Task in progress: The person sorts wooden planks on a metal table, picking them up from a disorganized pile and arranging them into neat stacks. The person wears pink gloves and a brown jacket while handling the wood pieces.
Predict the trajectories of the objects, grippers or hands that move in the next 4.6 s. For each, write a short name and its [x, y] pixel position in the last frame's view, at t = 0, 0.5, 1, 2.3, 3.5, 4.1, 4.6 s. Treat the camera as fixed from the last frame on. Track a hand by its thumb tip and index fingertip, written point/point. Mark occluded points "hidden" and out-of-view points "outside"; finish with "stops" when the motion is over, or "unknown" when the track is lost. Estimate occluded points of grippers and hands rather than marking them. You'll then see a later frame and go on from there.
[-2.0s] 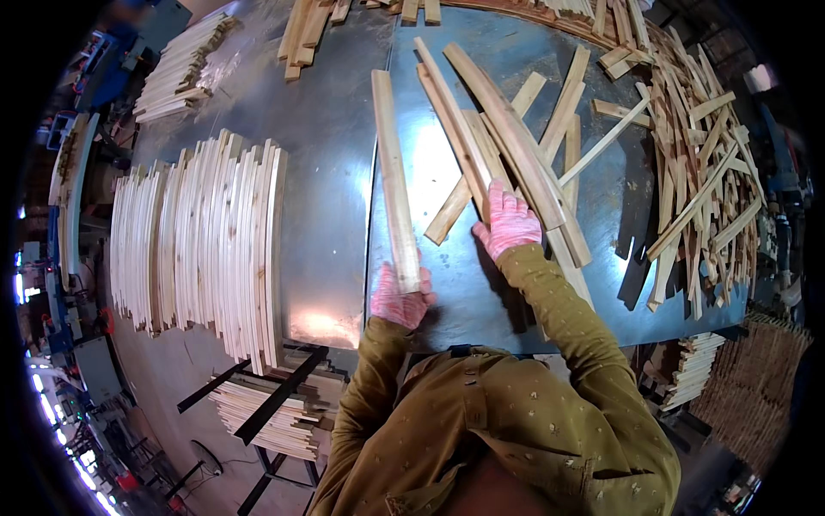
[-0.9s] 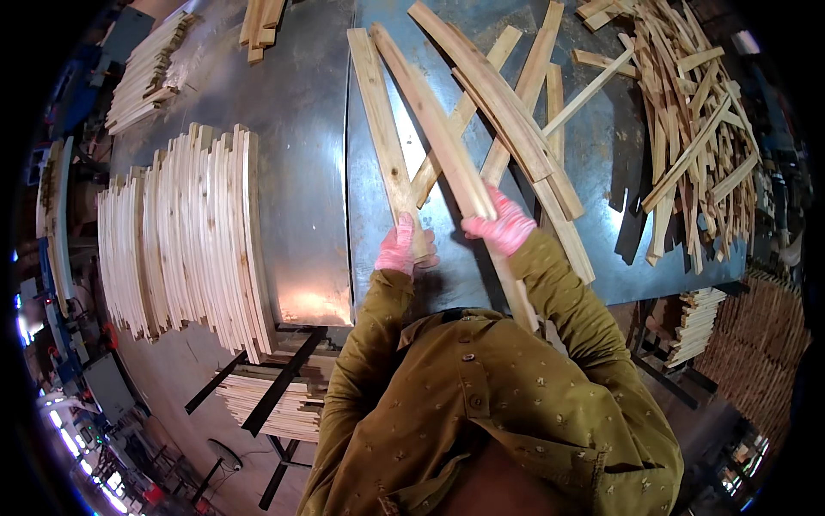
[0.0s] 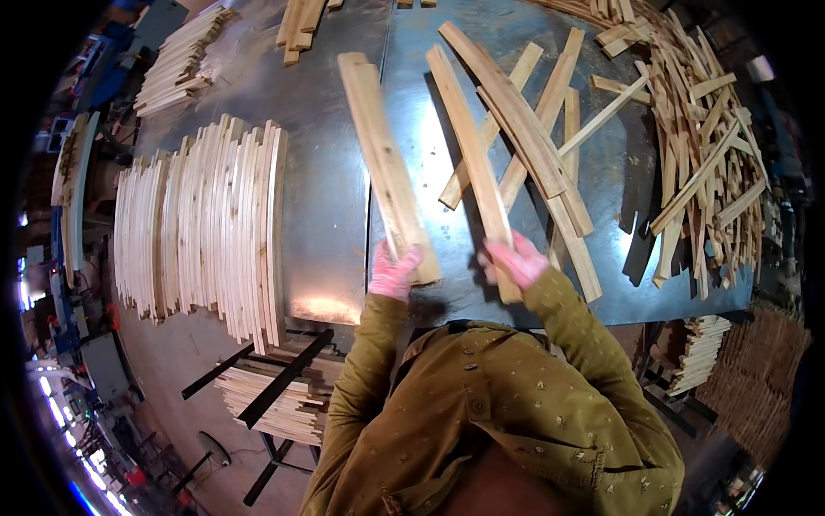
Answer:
bundle of pale wooden planks: [387, 168] [388, 178] [392, 179] [347, 183] [378, 172] stops
knotty wooden plank: [474, 168] [459, 169] [459, 169] [459, 169] [466, 171] [455, 193] [236, 180]
smooth wooden plank: [509, 106] [474, 125] [468, 145] [354, 181] [386, 172] [401, 178] hidden
left hand: [417, 248]/[411, 232] [409, 274]/[397, 260] [415, 269]/[401, 257] [373, 272]/[361, 261] [408, 266]/[368, 253] [407, 246]/[373, 195] [241, 234]/[210, 239]
right hand: [489, 249]/[484, 232] [503, 196]/[504, 203] [504, 189]/[468, 202] [551, 169]/[523, 166] [500, 246]/[482, 229] [560, 289]/[535, 241] [536, 220]/[572, 174]

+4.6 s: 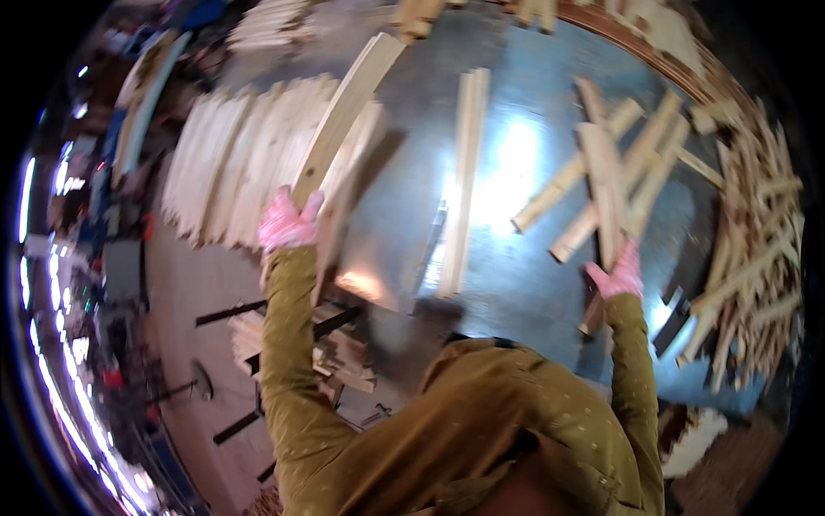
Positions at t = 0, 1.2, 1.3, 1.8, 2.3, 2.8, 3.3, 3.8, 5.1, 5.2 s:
bundle of pale wooden planks: [464, 181] [464, 181] [464, 181] [464, 181] [464, 181] [464, 181] [464, 181] [492, 191] stops
knotty wooden plank: [329, 142] [529, 194] [548, 211] [542, 221] [438, 134] [281, 144] [312, 174] stops
tan wooden plank: [599, 155] [599, 155] [599, 155] [622, 186] [592, 80] hidden hidden hidden hidden hidden
thick wooden plank: [608, 213] [635, 235] [635, 235] [635, 235] [635, 235] [582, 199] [530, 195] [519, 193] hidden hidden
light wooden plank: [576, 168] [565, 181] [566, 211] [546, 219] [449, 127] [299, 142] hidden hidden hidden hidden
long wooden plank: [619, 181] [619, 181] [619, 181] [619, 181] [619, 181] [619, 181] [619, 181] [612, 182] [522, 195] hidden
narrow wooden plank: [655, 174] [655, 174] [655, 174] [655, 174] [655, 174] [655, 174] [655, 174] [655, 174] [655, 174] [673, 180]
flat wooden plank: hidden [658, 147] [658, 147] [658, 147] [658, 147] [658, 147] [658, 147] [658, 147] [537, 198] [532, 197]
left hand: [318, 195]/[284, 190] [536, 186]/[517, 194] [553, 205]/[538, 220] [557, 233]/[531, 223] [465, 160]/[435, 150] [294, 204]/[264, 199] [433, 213]/[411, 192] [491, 234]/[460, 191] [513, 227]/[478, 179] [509, 227]/[475, 178]
right hand: [591, 267]/[635, 234] [558, 234]/[582, 222] [554, 256]/[575, 245] [616, 262]/[637, 250] [616, 138]/[615, 127] [593, 286]/[624, 248] [507, 255]/[519, 225] [550, 241]/[588, 231] [560, 238]/[598, 222] [610, 219]/[648, 215]

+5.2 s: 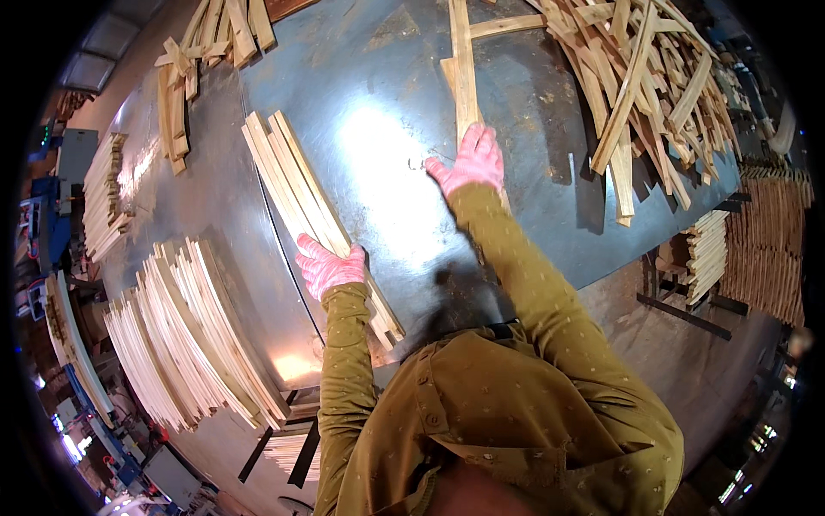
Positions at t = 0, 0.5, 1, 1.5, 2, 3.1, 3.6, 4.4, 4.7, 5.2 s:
bundle of pale wooden planks: [317, 232] [320, 229] [331, 243] [335, 229] [334, 232] [338, 249] [338, 249] [196, 46] [307, 200] [261, 302]
narrow wooden plank: [464, 75] [338, 220] [343, 238] hidden hidden hidden hidden hidden hidden hidden
long tan wooden plank: [487, 168] [487, 168] [449, 172] [359, 225] hidden hidden hidden hidden hidden hidden
wooden plank with dark knot: hidden hidden hidden [351, 221] [352, 224] [397, 160] [262, 54] [230, 60] [217, 63] [217, 63]
left hand: [357, 248]/[296, 237] [366, 244]/[303, 238] [379, 265]/[318, 247] [397, 276]/[331, 265] [399, 290]/[338, 282] [429, 308]/[431, 293] [318, 310]/[315, 294] [230, 91]/[189, 85] [314, 224]/[294, 208] [266, 345]/[266, 350]
right hand: [440, 160]/[477, 123] [394, 270]/[393, 248] [463, 206]/[449, 177] [417, 254]/[410, 239] [313, 137]/[308, 114] [392, 153]/[372, 142] [259, 61]/[286, 46] outside/[203, 12] [328, 212]/[336, 175] [299, 348]/[299, 298]

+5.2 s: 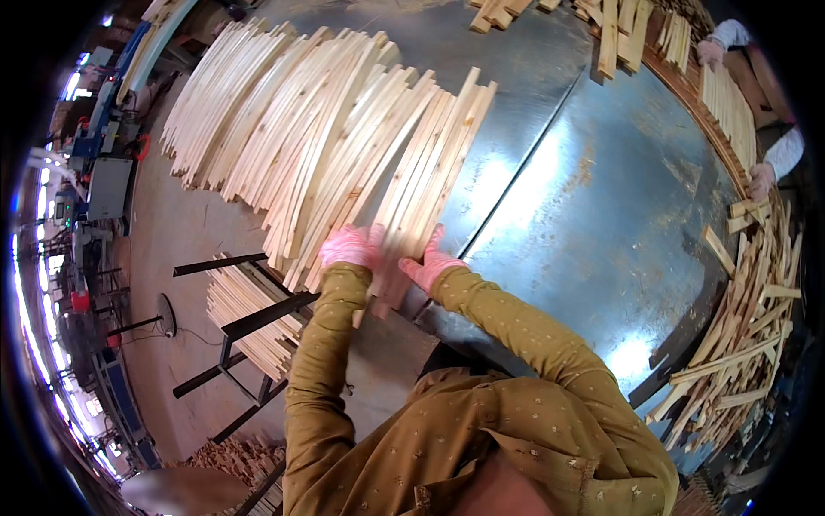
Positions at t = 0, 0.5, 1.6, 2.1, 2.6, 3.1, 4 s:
knotty wooden plank: [325, 142] [331, 136] [233, 349] [238, 349] hidden hidden hidden
light wooden plank: [335, 142] [341, 135] [235, 346] [240, 344] hidden hidden hidden
bunch of tan wooden planks: hidden hidden hidden hidden [733, 371] [695, 344] [634, 334]
left hand: [382, 225]/[368, 225] [331, 198]/[299, 188] [261, 358]/[255, 366] [252, 383]/[254, 386] [539, 393]/[548, 368] [675, 356]/[671, 350] [629, 385]/[622, 370]
right hand: [407, 261]/[446, 226] [446, 265]/[458, 230] [495, 170]/[516, 168] [505, 226]/[525, 207] [681, 369]/[705, 380] [663, 372]/[681, 363] [717, 327]/[720, 339]

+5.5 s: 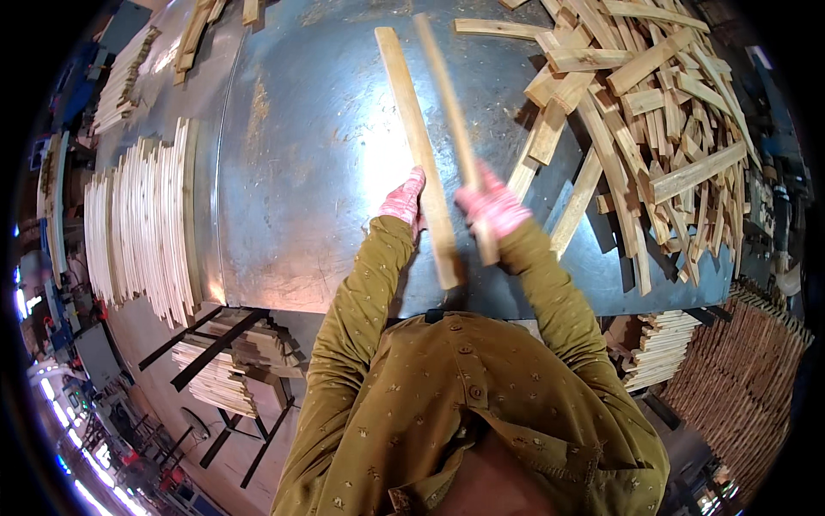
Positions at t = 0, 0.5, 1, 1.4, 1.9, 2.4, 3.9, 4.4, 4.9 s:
bunch of tan wooden planks: [420, 157] [404, 166] [349, 177] [326, 198] [294, 215] [320, 194] [365, 169] [234, 181] [151, 100]
slim wooden plank: [458, 139] [407, 172] [353, 179] hidden hidden hidden hidden hidden hidden
pale wooden plank: hidden [529, 153] [453, 148] [338, 165] [301, 211] hidden hidden hidden hidden
light wooden plank: hidden hidden [437, 158] [372, 144] [425, 137] [354, 126] hidden hidden hidden
flat wooden plank: hidden hidden [461, 156] [415, 186] [415, 186] [415, 186] [415, 186] [407, 182] [422, 165]
brownish wooden plank: hidden hidden [520, 207] [508, 195] [508, 195] [368, 161] [297, 183] stops
left hand: [420, 172]/[429, 181] [395, 155]/[420, 158] [356, 201]/[359, 196] [339, 204]/[348, 201] [316, 215]/[327, 217] [344, 193]/[345, 196] [395, 216]/[378, 213] [263, 200]/[260, 202] [166, 116]/[161, 123]
right hand: [475, 184]/[469, 174] [579, 60]/[548, 56] [437, 222]/[434, 213] [374, 243]/[400, 211] [498, 216]/[493, 166] [383, 190]/[398, 160] [412, 259]/[418, 219] [404, 224]/[420, 182] [408, 203]/[428, 171]

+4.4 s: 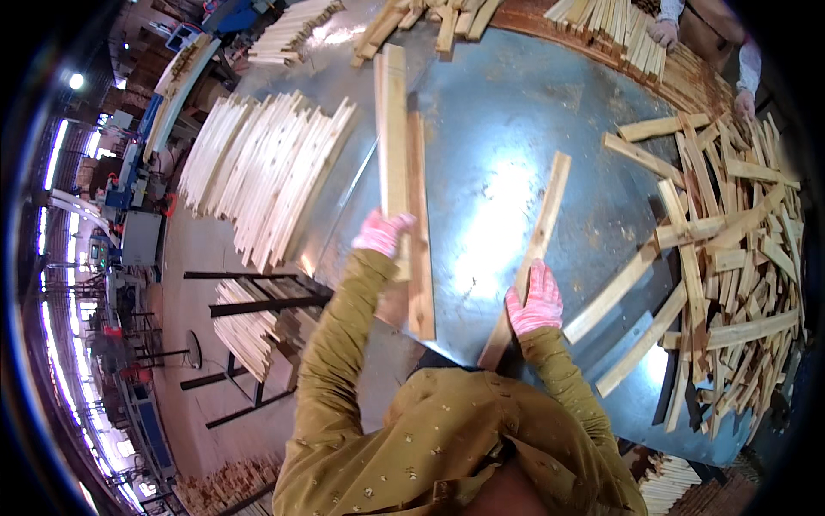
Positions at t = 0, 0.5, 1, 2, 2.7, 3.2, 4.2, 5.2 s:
bunch of tan wooden planks: [394, 181] [326, 62] [334, 36] [324, 38] [328, 45] [325, 46] [354, 11] [396, 43]
flat wooden plank: [531, 258] [546, 250] [496, 125] [496, 125] [496, 125] [496, 125] hidden hidden
brownish wooden plank: [420, 226] [420, 226] [420, 226] [420, 226] [420, 226] [420, 226] [420, 226] [458, 196]
bunch of brown wooden planks: [380, 28] [380, 28] [380, 28] [342, 35] [351, 43] [339, 41] hidden hidden
left hand: [410, 211]/[402, 210] [334, 85]/[326, 88] [341, 49]/[330, 43] [345, 53]/[331, 58] [354, 44]/[360, 53] [324, 50]/[310, 57] [351, 34]/[339, 29] [451, 249]/[434, 202]
right hand: [512, 291]/[539, 263] [521, 276]/[549, 257] [396, 74]/[413, 57] [379, 66]/[386, 53] [358, 46]/[376, 55] [340, 73]/[359, 51] [440, 114]/[464, 96] [574, 264]/[607, 263]

